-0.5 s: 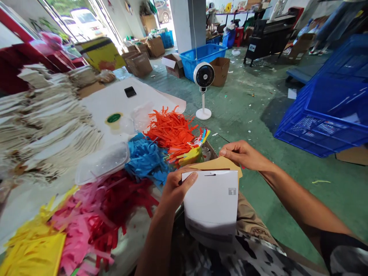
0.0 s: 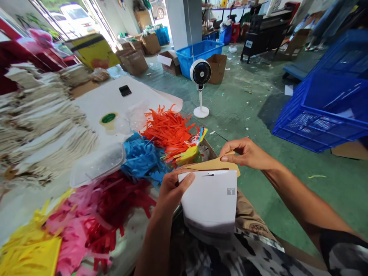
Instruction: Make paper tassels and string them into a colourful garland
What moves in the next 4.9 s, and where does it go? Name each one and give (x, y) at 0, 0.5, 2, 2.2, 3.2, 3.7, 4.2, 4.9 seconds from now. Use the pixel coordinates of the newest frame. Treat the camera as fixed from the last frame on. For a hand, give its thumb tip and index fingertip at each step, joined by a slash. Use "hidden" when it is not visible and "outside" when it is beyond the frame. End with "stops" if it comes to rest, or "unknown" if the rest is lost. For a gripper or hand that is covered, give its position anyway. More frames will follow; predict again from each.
white printed packaging sleeve: (209, 202) (210, 198) (263, 224) (273, 225) (264, 210) (257, 204) (258, 205) (257, 194)
brown kraft envelope: (214, 166) (217, 161) (306, 193) (333, 205) (283, 170) (273, 164) (263, 167) (252, 179)
left hand: (194, 174)/(199, 174) (194, 173)/(198, 172) (256, 199)/(263, 200) (282, 199)/(277, 202) (263, 182)/(264, 182) (254, 177)/(256, 178) (259, 188)/(266, 189) (254, 191)/(266, 187)
right hand: (220, 161)/(219, 160) (225, 153)/(219, 151) (296, 169)/(276, 160) (307, 184)/(283, 172) (296, 159)/(285, 155) (291, 156)/(283, 148) (257, 180)/(250, 172) (257, 178)/(253, 181)

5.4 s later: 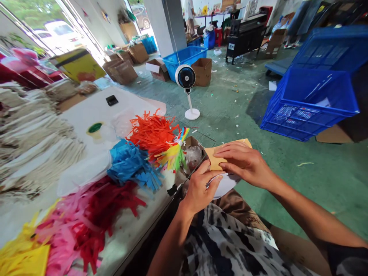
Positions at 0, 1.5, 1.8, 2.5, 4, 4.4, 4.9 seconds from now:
white printed packaging sleeve: (225, 185) (221, 187) (232, 209) (231, 195) (238, 192) (236, 194) (231, 192)
brown kraft envelope: (223, 156) (238, 162) (232, 145) (239, 166) (240, 165) (249, 164) (250, 160)
left hand: (221, 177)/(229, 173) (212, 176)/(219, 174) (222, 186)/(229, 189) (230, 180)/(237, 183) (232, 172)/(241, 170) (225, 168)/(232, 167) (215, 165)/(220, 163)
right hand: (222, 166)/(214, 160) (232, 149)/(237, 146) (263, 127)/(270, 130) (251, 162)/(242, 147) (247, 167)/(246, 169) (258, 163)/(255, 163) (261, 153)/(259, 154)

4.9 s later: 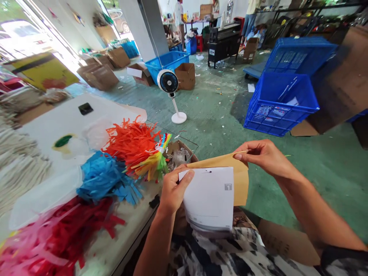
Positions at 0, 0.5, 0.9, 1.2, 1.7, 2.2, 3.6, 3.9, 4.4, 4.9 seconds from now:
white printed packaging sleeve: (209, 198) (209, 201) (209, 203) (206, 201) (206, 200) (202, 199) (203, 204) stops
brown kraft envelope: (225, 163) (230, 166) (230, 167) (227, 165) (216, 168) (209, 166) (198, 167) stops
left hand: (192, 172)/(198, 169) (190, 172)/(195, 168) (190, 172)/(196, 169) (189, 172)/(195, 170) (199, 175)/(206, 173) (196, 172)/(203, 171) (198, 171)/(204, 171) (199, 173)/(203, 171) (199, 171)/(202, 175) (197, 173)/(202, 175)
right hand: (234, 156)/(234, 157) (232, 154)/(229, 159) (230, 158)/(232, 161) (231, 157)/(226, 160) (216, 166)/(215, 169) (214, 163)/(215, 164) (204, 169)/(199, 170) (206, 167)/(200, 169) (207, 166)/(203, 167) (207, 169)/(204, 169)

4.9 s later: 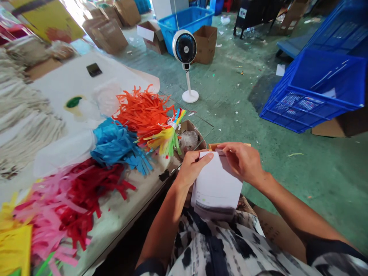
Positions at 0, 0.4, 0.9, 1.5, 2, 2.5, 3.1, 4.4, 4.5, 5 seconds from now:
white printed packaging sleeve: (217, 186) (216, 183) (220, 187) (222, 187) (221, 186) (220, 186) (225, 188) stops
brown kraft envelope: (215, 146) (216, 146) (217, 148) (219, 147) (218, 148) (219, 149) (225, 154) stops
left hand: (215, 155)/(217, 158) (211, 153)/(213, 155) (213, 154)/(216, 153) (216, 156)/(218, 152) (217, 157)/(219, 153) (215, 157)/(219, 154) (214, 162)/(219, 156) (222, 163)/(228, 158) (221, 163)/(227, 158) (218, 162)/(224, 159)
right hand: (226, 153)/(224, 152) (232, 162)/(233, 164) (227, 163)/(227, 165) (230, 165)/(231, 166) (228, 163)/(228, 165) (223, 164)/(228, 152) (237, 153)/(233, 152) (235, 152)/(235, 158) (234, 153)/(235, 159) (232, 154)/(230, 155)

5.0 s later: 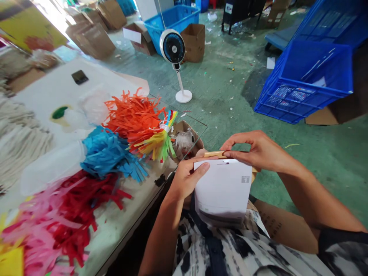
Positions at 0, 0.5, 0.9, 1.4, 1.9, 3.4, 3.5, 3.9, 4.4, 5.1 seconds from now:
white printed packaging sleeve: (223, 190) (215, 202) (128, 273) outside (83, 275) (152, 147) (137, 174) (154, 181) (153, 193) (180, 182)
brown kraft envelope: (216, 154) (216, 151) (157, 168) (114, 172) (112, 179) stops
left hand: (211, 163)/(217, 159) (201, 171)/(210, 161) (86, 235)/(113, 201) outside/(15, 267) (24, 252)/(61, 223) (133, 206)/(145, 191) (143, 207)/(143, 174) (153, 197)/(149, 174) (140, 204)/(144, 180) (163, 195)/(163, 202)
right hand: (225, 154)/(223, 154) (211, 151)/(218, 153) (92, 195)/(115, 185) (80, 159)/(74, 146) (71, 158)/(72, 150) (196, 149)/(197, 147) (192, 165)/(191, 160) (190, 174)/(183, 144) (182, 183)/(174, 160) (197, 183)/(193, 164)

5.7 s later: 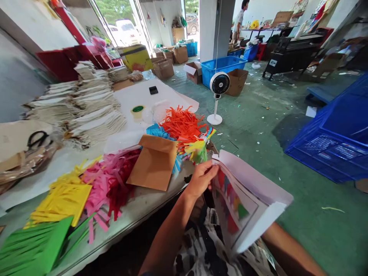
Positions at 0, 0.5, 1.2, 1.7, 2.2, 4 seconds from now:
white printed packaging sleeve: (244, 201) (225, 179) (219, 202) (217, 204) (225, 199) (252, 195)
left hand: (217, 164)/(222, 166) (198, 163)/(210, 160) (194, 175)/(200, 173) (195, 185)/(191, 172) (202, 185)/(204, 177) (241, 146)/(240, 149)

